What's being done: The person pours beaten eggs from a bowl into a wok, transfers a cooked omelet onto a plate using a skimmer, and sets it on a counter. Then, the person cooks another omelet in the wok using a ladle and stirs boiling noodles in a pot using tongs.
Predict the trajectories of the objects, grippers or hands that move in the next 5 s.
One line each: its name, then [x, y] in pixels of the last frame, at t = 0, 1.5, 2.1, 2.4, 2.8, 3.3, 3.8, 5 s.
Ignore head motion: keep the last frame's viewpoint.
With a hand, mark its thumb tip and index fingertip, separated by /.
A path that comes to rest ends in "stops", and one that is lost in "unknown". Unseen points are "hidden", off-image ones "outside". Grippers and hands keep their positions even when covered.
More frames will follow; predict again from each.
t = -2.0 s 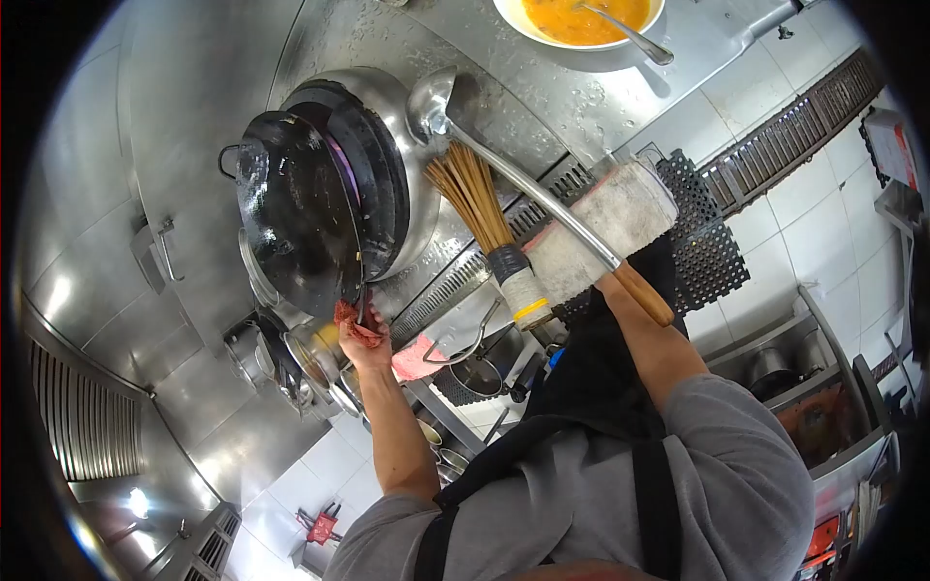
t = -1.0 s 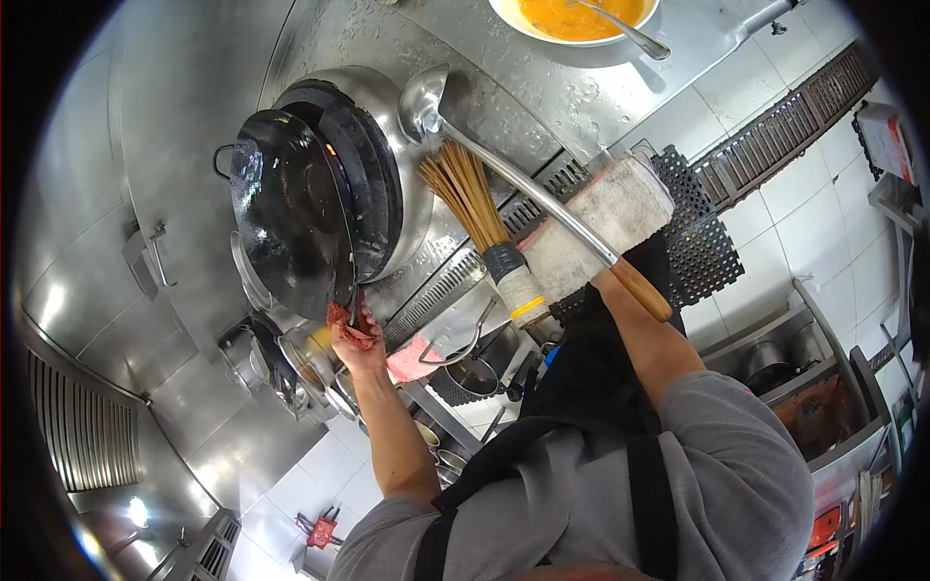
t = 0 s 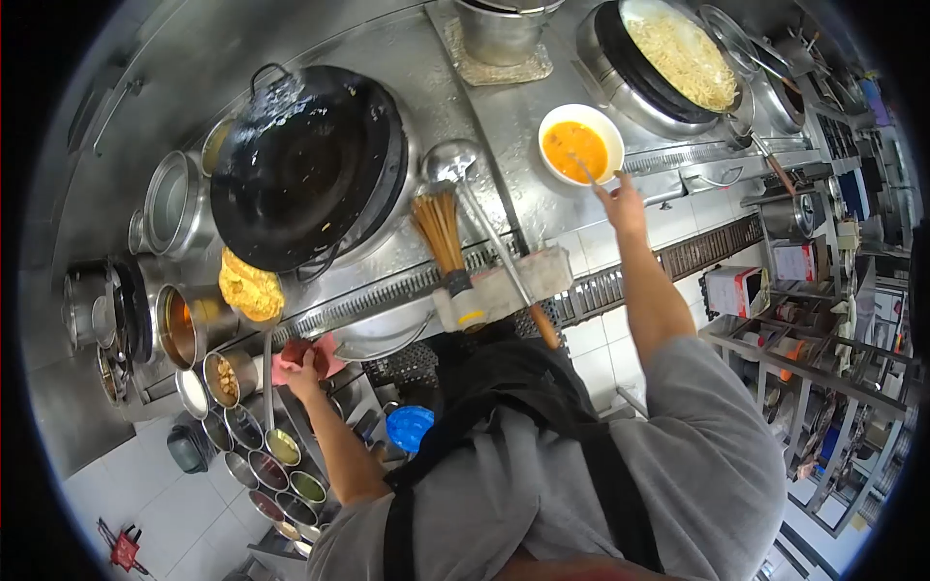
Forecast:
white bowl: [581, 145] [322, 151] [240, 137] [220, 119] [216, 104] [215, 110] [212, 121] [210, 113]
metal fork: [589, 174] [352, 139] [286, 113] [282, 126] hidden hidden hidden [281, 139]
left hand: [306, 353]/[284, 359] [290, 186]/[299, 180] [210, 168]/[201, 137] [188, 153]/[178, 121] [179, 139]/[168, 106] [179, 146]/[164, 112] [176, 154]/[165, 122] [183, 147]/[168, 114]
right hand: [598, 190]/[613, 181] [363, 139]/[367, 129] [286, 122]/[272, 115] [296, 123]/[276, 119] [283, 106]/[260, 98] [304, 114]/[281, 108] [288, 113]/[258, 106] [314, 125]/[288, 118]

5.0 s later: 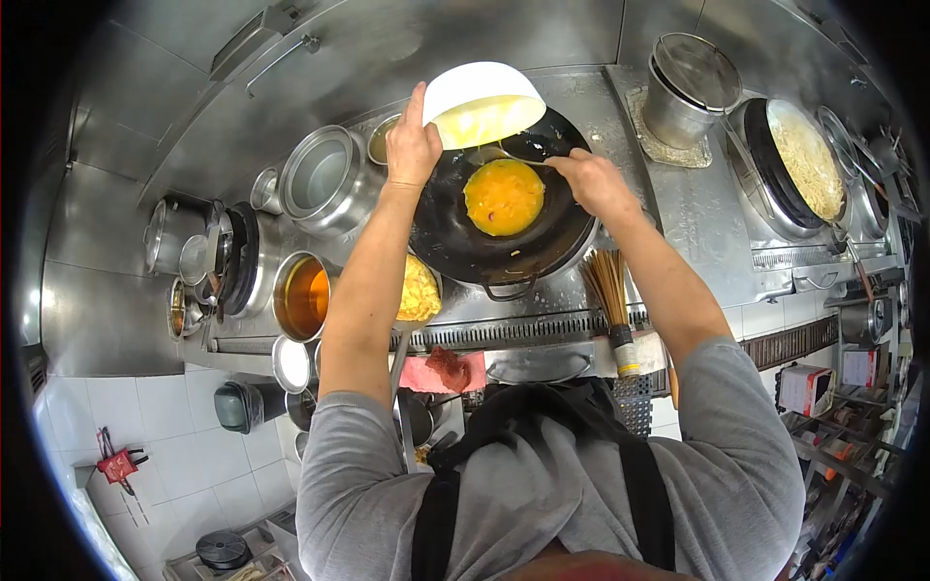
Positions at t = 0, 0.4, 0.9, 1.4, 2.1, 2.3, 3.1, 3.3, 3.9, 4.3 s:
white bowl: [482, 106] [484, 107] [483, 108] [476, 116] [644, 153] [699, 207] [710, 297] stops
metal fork: [520, 160] hidden hidden hidden [709, 209] [736, 243] hidden hidden outside hidden
left hand: [424, 124]/[421, 82] [426, 122]/[424, 81] [426, 124]/[423, 83] [422, 128]/[419, 90] [612, 182]/[612, 179] [674, 219]/[675, 216] [547, 479]/[539, 470] [557, 525]/[554, 521] [507, 493]/[500, 489] [575, 486]/[565, 482]
right hand: [577, 165]/[554, 147] [580, 158]/[558, 139] [578, 156]/[556, 140] [578, 147]/[552, 128] [735, 257]/[727, 247] [753, 268]/[748, 260] [692, 243]/[691, 240] [634, 275]/[632, 273] outside outside

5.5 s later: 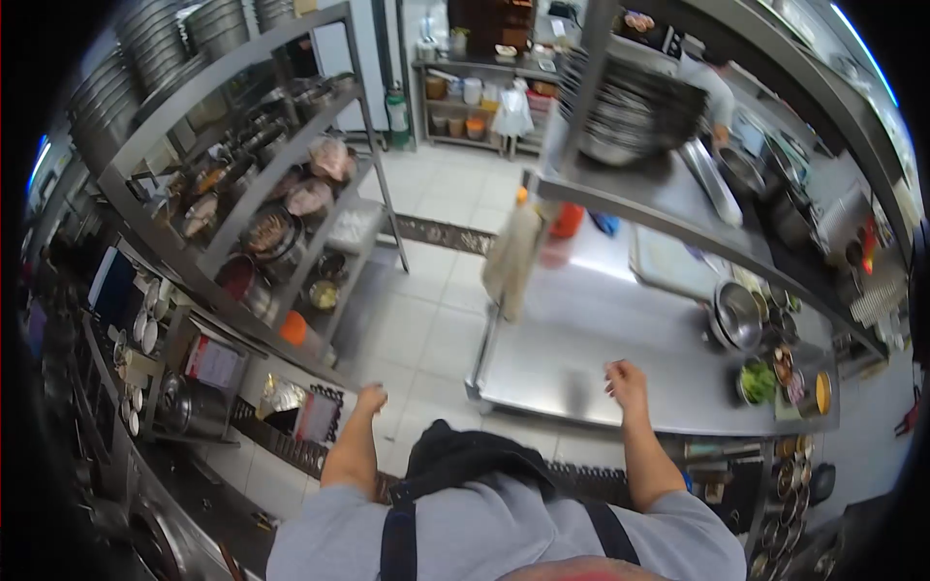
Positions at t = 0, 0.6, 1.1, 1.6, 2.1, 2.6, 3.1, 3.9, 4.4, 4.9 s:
beige towel: [511, 259] [495, 236] hidden hidden hidden hidden hidden hidden hidden hidden
white round plate: hidden hidden hidden hidden hidden hidden [735, 231] [742, 291] [752, 250] [739, 149]
left hand: [385, 402]/[383, 400] [430, 239]/[438, 234] [377, 234]/[375, 233] [395, 201]/[392, 205] [501, 113]/[502, 114] [568, 159]/[567, 163] [655, 220]/[653, 221] [718, 319]/[716, 322] [711, 270]/[711, 274] [699, 196]/[701, 207]
right hand: [609, 364]/[608, 371] [443, 221]/[441, 237] [450, 189]/[452, 195] [528, 129]/[533, 133] [587, 159]/[587, 165] [649, 167]/[649, 173] [740, 227]/[745, 232] [745, 255]/[754, 259] [750, 253]/[756, 256] [694, 179]/[696, 195]

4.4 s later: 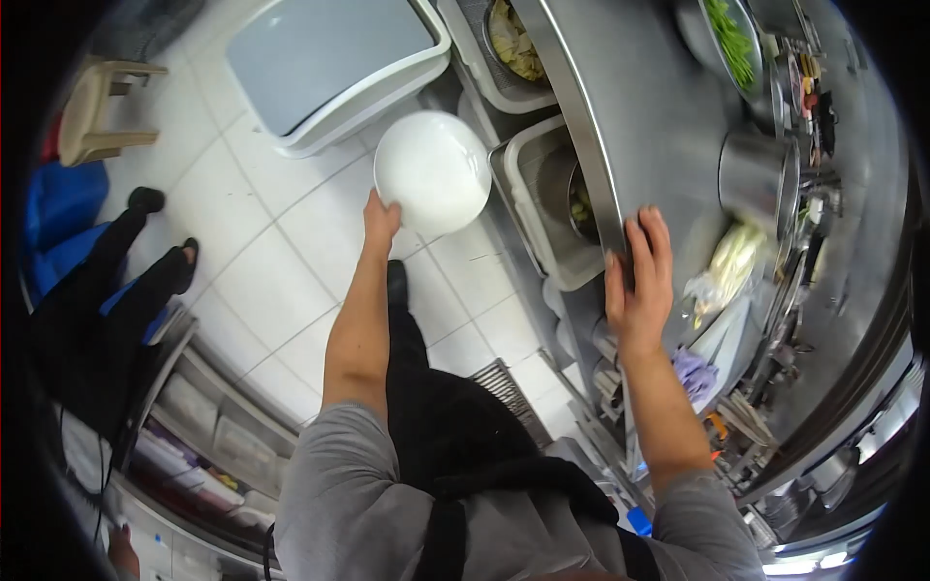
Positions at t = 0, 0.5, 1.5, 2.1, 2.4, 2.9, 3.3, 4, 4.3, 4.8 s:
white round plate: [432, 173] outside [685, 548] [748, 481] [773, 442] [806, 381] [842, 328] [873, 227] [872, 197] [863, 167]
left hand: [395, 203]/[387, 187] [482, 468]/[487, 437] [678, 497]/[671, 495] [719, 444]/[712, 441] [755, 405]/[750, 401] [758, 321]/[755, 316] [756, 314]/[752, 311] [829, 152]/[825, 145] [832, 100]/[828, 91] [823, 94]/[820, 92]
right hand: [623, 257]/[633, 223] [588, 512]/[614, 479] [644, 532]/[644, 525] [724, 458]/[724, 450] [748, 425]/[747, 418] [779, 368]/[778, 361] [817, 305]/[815, 297] [842, 212]/[837, 206] [845, 198]/[840, 193] [848, 190]/[841, 187]

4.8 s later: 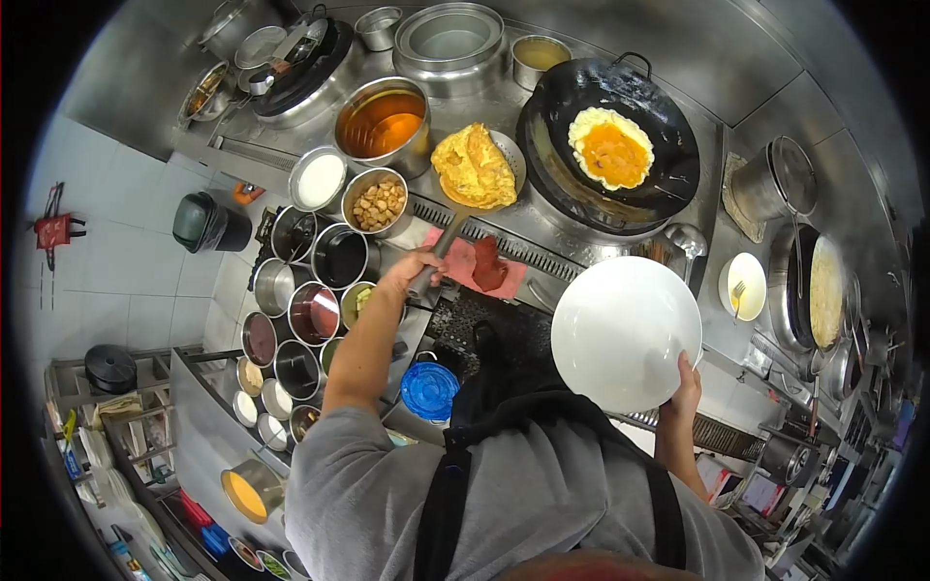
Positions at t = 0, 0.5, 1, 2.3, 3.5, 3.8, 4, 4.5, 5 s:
long metal ladle: [687, 261] [687, 261] [687, 261] [687, 261] [687, 261] [687, 261] [687, 261] [683, 310] [683, 304]
perforated metal skimmer: [482, 170] [466, 170] [506, 194] [579, 227] [460, 171] [465, 153] stops
cooked golden omelet: [474, 166] [467, 164] [525, 187] [592, 268] [592, 272] [574, 258] [564, 249] [521, 241] [503, 186]
white round plate: [626, 334] [610, 316] [577, 205] [629, 282] [627, 288] [615, 277] [609, 270] [558, 264] [531, 212]
left hand: [442, 262]/[443, 257] [440, 308]/[443, 295] [443, 412]/[443, 378] [505, 387]/[519, 343] [422, 241]/[421, 241] [564, 341]/[574, 303] [561, 331]/[561, 285] [519, 325]/[511, 281] [515, 266]/[498, 228]
right hand: [684, 352]/[673, 345] [665, 331]/[651, 324] [624, 232]/[599, 223] [681, 297]/[659, 286] [695, 315]/[669, 306] [674, 310]/[647, 297] [659, 310]/[636, 297] [671, 371]/[684, 356] [700, 424]/[708, 400]

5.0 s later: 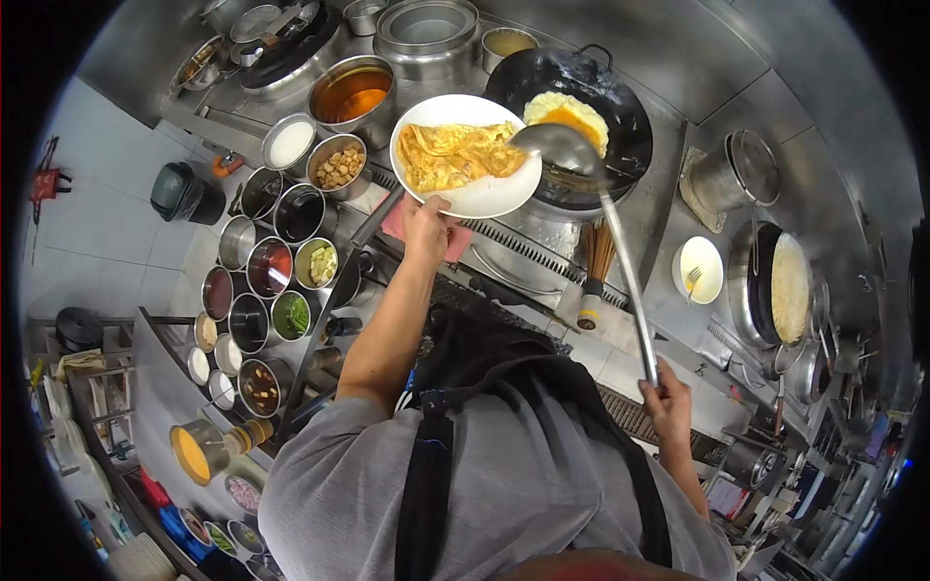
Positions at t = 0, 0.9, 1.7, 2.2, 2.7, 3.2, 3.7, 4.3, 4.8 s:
long metal ladle: [622, 261] [552, 246] [548, 236] [549, 201] [547, 229] [549, 187] [573, 179] [585, 227] [587, 240]
cooked golden omelet: [456, 155] [426, 150] [424, 148] [427, 147] [417, 146] [425, 152] [446, 158] [458, 175] [444, 158]
white round plate: [465, 157] [446, 151] [442, 147] [441, 148] [435, 150] [436, 155] [452, 171] [468, 184] [451, 168]
left hand: [447, 204]/[435, 173] [436, 198]/[422, 172] [433, 191]/[420, 170] [431, 193]/[418, 171] [428, 194]/[415, 172] [425, 202]/[412, 175] [422, 224]/[422, 188] [434, 231]/[440, 207] [426, 214]/[424, 184]
right hand: [644, 384]/[652, 359] [592, 367]/[596, 336] [582, 351]/[588, 318] [591, 312]/[597, 281] [592, 345]/[597, 313] [596, 295]/[601, 262] [627, 285]/[631, 252] [648, 338]/[650, 302] [663, 341]/[662, 303]

